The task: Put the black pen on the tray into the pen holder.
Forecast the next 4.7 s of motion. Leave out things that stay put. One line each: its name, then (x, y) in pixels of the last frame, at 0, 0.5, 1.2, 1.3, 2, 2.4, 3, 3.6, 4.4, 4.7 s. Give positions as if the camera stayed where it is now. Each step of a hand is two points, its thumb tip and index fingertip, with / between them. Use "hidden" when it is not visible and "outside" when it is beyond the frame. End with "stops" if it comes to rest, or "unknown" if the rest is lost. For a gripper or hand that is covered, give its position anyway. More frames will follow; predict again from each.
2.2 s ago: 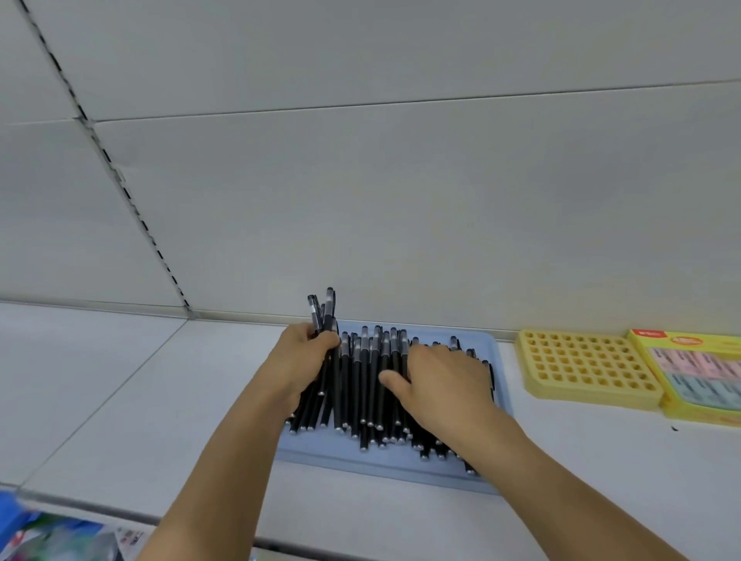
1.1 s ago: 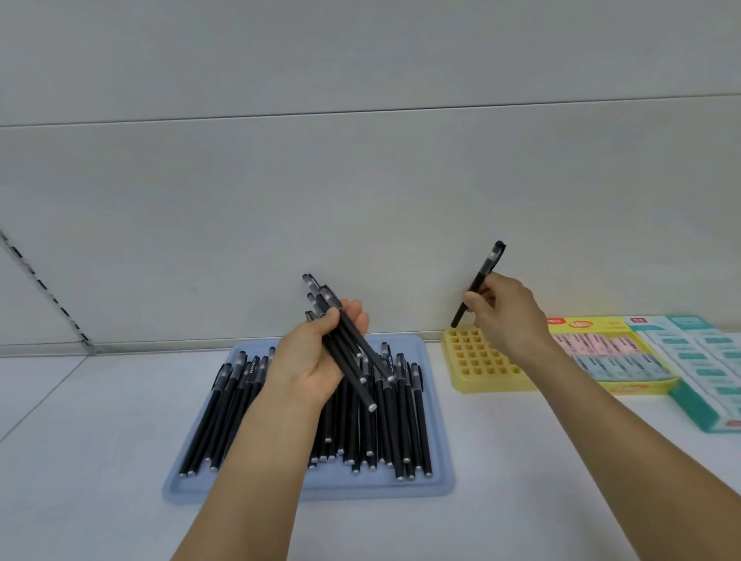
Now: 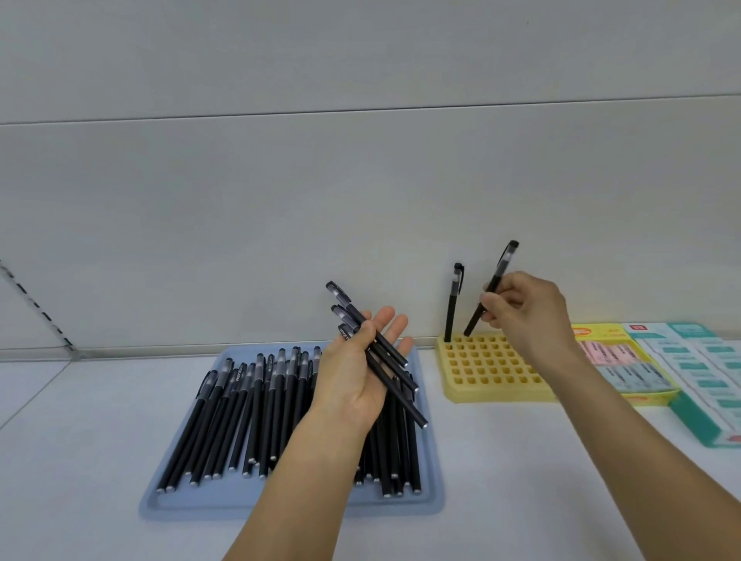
bunch of black pens: (376, 350) (381, 347) (387, 352) (388, 355) (398, 356) (410, 359) hidden hidden hidden hidden
black pen: (491, 289) (463, 302) stops
black pen: hidden hidden (497, 288) (489, 292) (478, 302) stops
black pen: hidden hidden hidden hidden hidden hidden (531, 290) (487, 301) stops
black pen: hidden hidden hidden hidden hidden hidden (404, 378) (398, 375) (520, 298) (515, 299)
left hand: (373, 326)/(381, 314) (378, 320)/(389, 309) (382, 309)/(395, 299) (382, 311)/(396, 301) (397, 313)/(409, 303) (412, 314)/(430, 308) (398, 314)/(414, 299) (383, 307)/(405, 300) (461, 308)/(464, 258) (461, 313)/(466, 261)
right hand: (486, 294)/(486, 296) (464, 305)/(476, 297) (484, 313)/(486, 313) (477, 316)/(481, 316) (471, 325)/(479, 329) (450, 317)/(446, 326) (521, 297)/(525, 291) (502, 310)/(515, 287) (521, 299)/(522, 299) (516, 300)/(517, 301)

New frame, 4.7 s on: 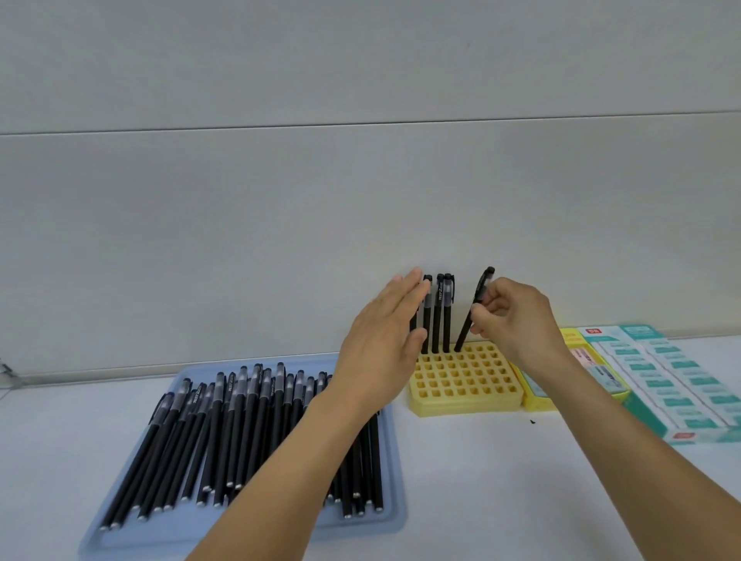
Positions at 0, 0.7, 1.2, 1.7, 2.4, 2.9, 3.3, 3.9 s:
black pen: (474, 309) (456, 311) stops
bunch of black pens: hidden hidden (232, 380) (328, 364) (377, 359) (379, 375) (375, 378) (420, 377)
black pen: hidden hidden (329, 424) (491, 318) (480, 310) stops
black pen: hidden hidden hidden hidden hidden (523, 299) (503, 310) (493, 303)
left hand: (422, 324)/(425, 273) (305, 383)/(262, 351) (228, 391)/(222, 395) (343, 351)/(365, 352) (395, 354)/(409, 353) (402, 355)/(409, 352) (387, 354)/(399, 362) (426, 362)/(445, 358)
right hand: (476, 309)/(477, 311) (365, 380)/(403, 407) (347, 399)/(365, 417) (492, 315)/(491, 310) (465, 312)/(469, 307) (526, 289)/(519, 289) (504, 301)/(501, 306) (431, 330)/(440, 350)

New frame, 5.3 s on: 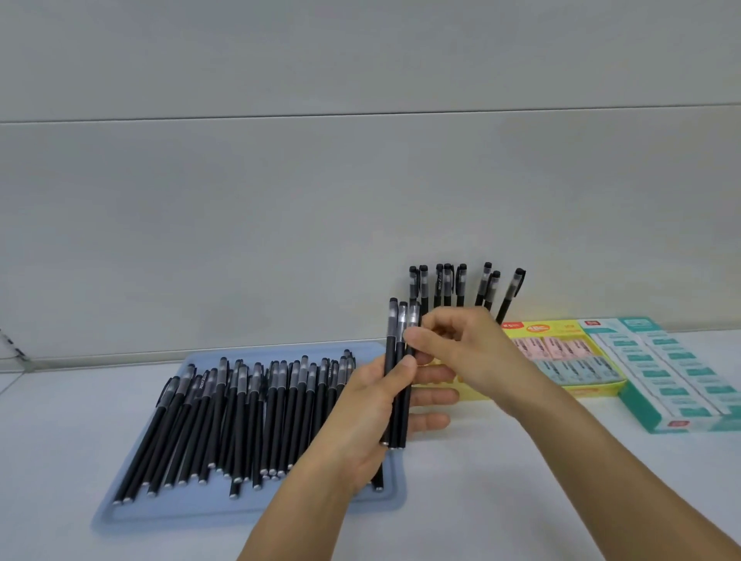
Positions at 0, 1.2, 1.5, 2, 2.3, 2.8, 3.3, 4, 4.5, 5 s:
bunch of black pens: (399, 372) (382, 377) hidden hidden hidden hidden hidden hidden hidden hidden
black pen: (409, 372) (405, 306) (405, 306) hidden hidden hidden hidden hidden hidden hidden
black pen: hidden (387, 377) (459, 297) (439, 315) hidden hidden hidden hidden hidden hidden
black pen: hidden hidden (340, 372) (352, 366) (418, 348) (471, 310) (447, 313) hidden hidden hidden
bunch of black pens: hidden hidden hidden hidden hidden hidden hidden hidden (254, 381) (256, 350)
left hand: (415, 352)/(439, 355) (404, 360)/(430, 360) (359, 357)/(378, 356) (357, 367)/(383, 364) (405, 376)/(426, 374) (433, 408)/(431, 369) (404, 385)/(422, 396) (294, 408)/(251, 372) (257, 388)/(246, 401) (265, 341)/(274, 338)
right hand: (400, 333)/(409, 351) (381, 326)/(385, 344) (477, 268)/(467, 272) (445, 296)/(446, 310) (410, 329)/(416, 346) (475, 299)/(469, 302) (445, 305)/(452, 320) (310, 400)/(352, 403) (340, 396)/(360, 403) (419, 355)/(422, 353)

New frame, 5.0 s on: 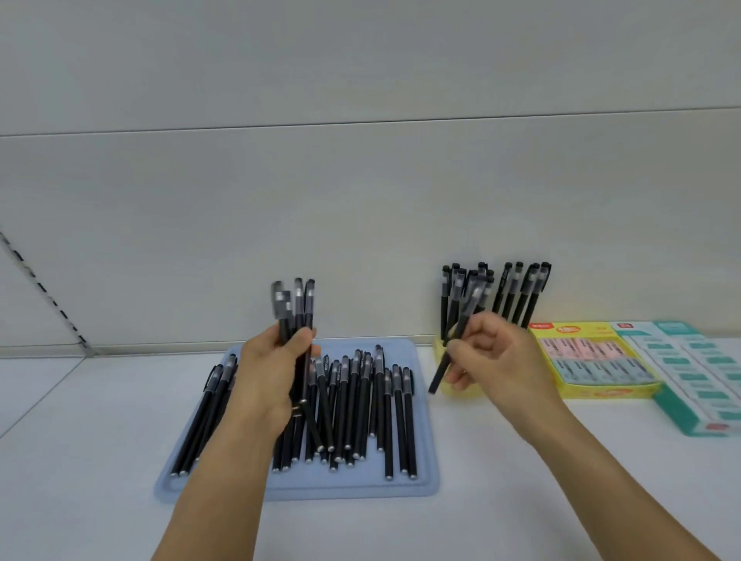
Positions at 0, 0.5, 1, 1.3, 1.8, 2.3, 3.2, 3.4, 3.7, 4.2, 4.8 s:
bunch of black pens: (296, 341) (364, 347) (396, 349) (418, 356) (404, 354) (435, 367) (422, 369) (444, 376) hidden hidden hidden
black pen: (456, 338) (508, 304) hidden hidden hidden hidden hidden hidden hidden hidden hidden
black pen: hidden hidden hidden (491, 319) (515, 308) hidden hidden hidden hidden hidden hidden
black pen: hidden hidden hidden hidden hidden hidden hidden hidden (546, 303) (533, 305) (529, 309)
black pen: hidden hidden hidden hidden hidden hidden hidden hidden (439, 364) (421, 365) (433, 368)
left hand: (305, 332)/(313, 330) (374, 333)/(385, 322) (409, 337)/(424, 330) (429, 341)/(444, 335) (411, 337)/(427, 331) (447, 347)/(465, 346) (437, 349)/(455, 346) (463, 355)/(482, 356) (462, 348)/(482, 341) (440, 347)/(456, 340) (451, 350)/(468, 343)
right hand: (452, 349)/(456, 347) (502, 314)/(509, 316) (477, 313)/(476, 317) (501, 289)/(494, 294) (524, 293)/(522, 303) (469, 300)/(473, 312) (519, 295)/(525, 302) (497, 304)/(497, 309) (567, 264)/(560, 279) (547, 276)/(544, 287) (537, 287)/(542, 292)

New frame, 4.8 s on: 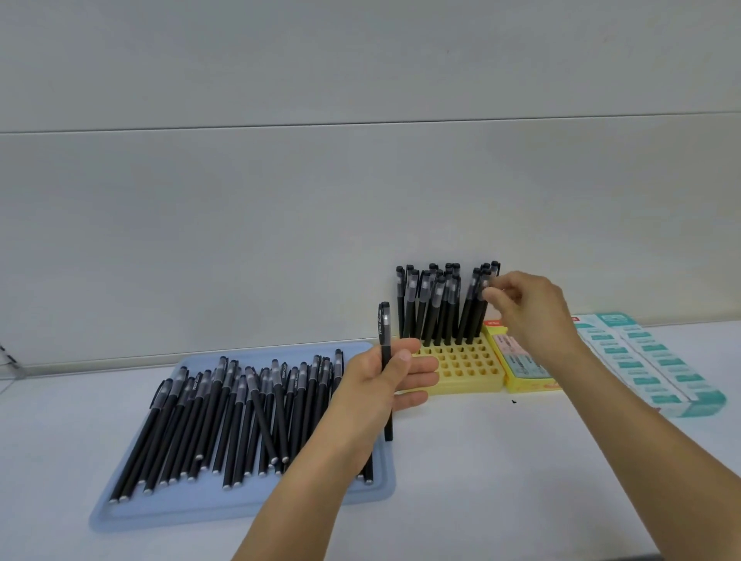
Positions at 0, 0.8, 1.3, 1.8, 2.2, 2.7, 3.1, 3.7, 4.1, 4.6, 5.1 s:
black pen: (387, 370) (503, 304) hidden hidden hidden hidden hidden hidden hidden hidden hidden
bunch of black pens: hidden hidden hidden hidden (244, 361) (292, 360) (340, 358) (336, 365) (350, 370) (344, 371) (341, 374)
black pen: hidden hidden hidden hidden (434, 305) (415, 313) hidden hidden hidden hidden hidden
left hand: (403, 352)/(421, 343) (432, 396)/(434, 365) (384, 379)/(362, 350) (278, 402)/(261, 381) (250, 353)/(258, 349) (303, 349)/(321, 343) (348, 349)/(361, 342) (347, 353)/(358, 342) (361, 357)/(375, 345) (360, 361)/(370, 351) (354, 358)/(369, 348)
right hand: (487, 286)/(493, 291) (506, 284)/(509, 291) (463, 300)/(477, 297) (334, 389)/(354, 388) (426, 314)/(420, 314) (412, 318)/(417, 327) (382, 319)/(398, 345) (437, 310)/(444, 320) (424, 321)/(430, 329) (444, 290)/(448, 305) (439, 301)/(447, 311)

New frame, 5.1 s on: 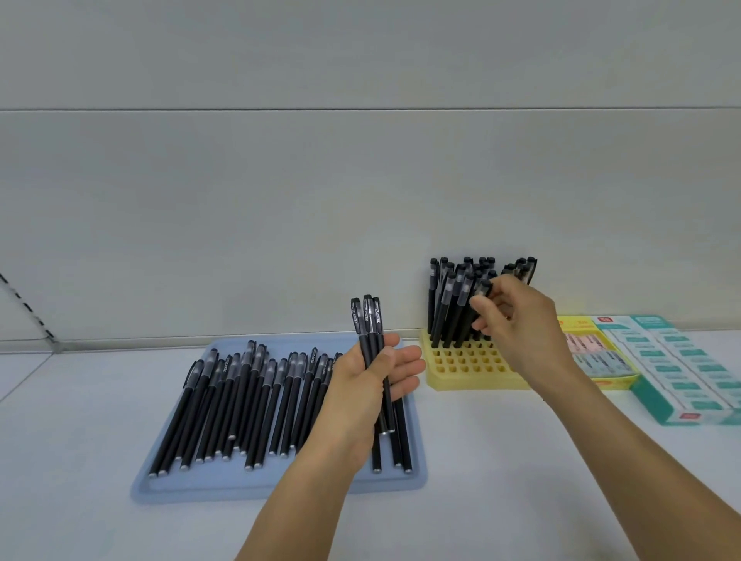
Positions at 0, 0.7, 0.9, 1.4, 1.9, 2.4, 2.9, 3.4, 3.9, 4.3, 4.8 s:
bunch of black pens: (374, 363) (410, 347) (405, 351) (398, 367) (403, 366) hidden hidden hidden hidden hidden hidden
black pen: hidden (499, 310) (502, 308) (485, 305) hidden hidden hidden hidden hidden hidden hidden
black pen: hidden hidden hidden hidden hidden (538, 301) (499, 314) hidden hidden hidden hidden
black pen: hidden hidden hidden hidden hidden (455, 368) (455, 373) (484, 347) (522, 308) (506, 310) hidden
left hand: (388, 348)/(402, 338) (423, 361)/(444, 356) (421, 362)/(437, 353) (417, 356)/(435, 346) (423, 352)/(441, 347) (454, 373)/(457, 383) (454, 382)/(458, 383) (484, 372)/(489, 349) (460, 391)/(459, 356) (460, 395)/(453, 357) (342, 397)/(311, 377)
right hand: (475, 294)/(483, 305) (514, 282)/(512, 294) (516, 291)/(511, 293) (489, 283)/(491, 299) (492, 303)/(497, 307) (545, 287)/(543, 295) (497, 304)/(500, 314) (485, 337)/(491, 345) (523, 295)/(530, 307) (505, 309)/(520, 304) (361, 406)/(398, 400)

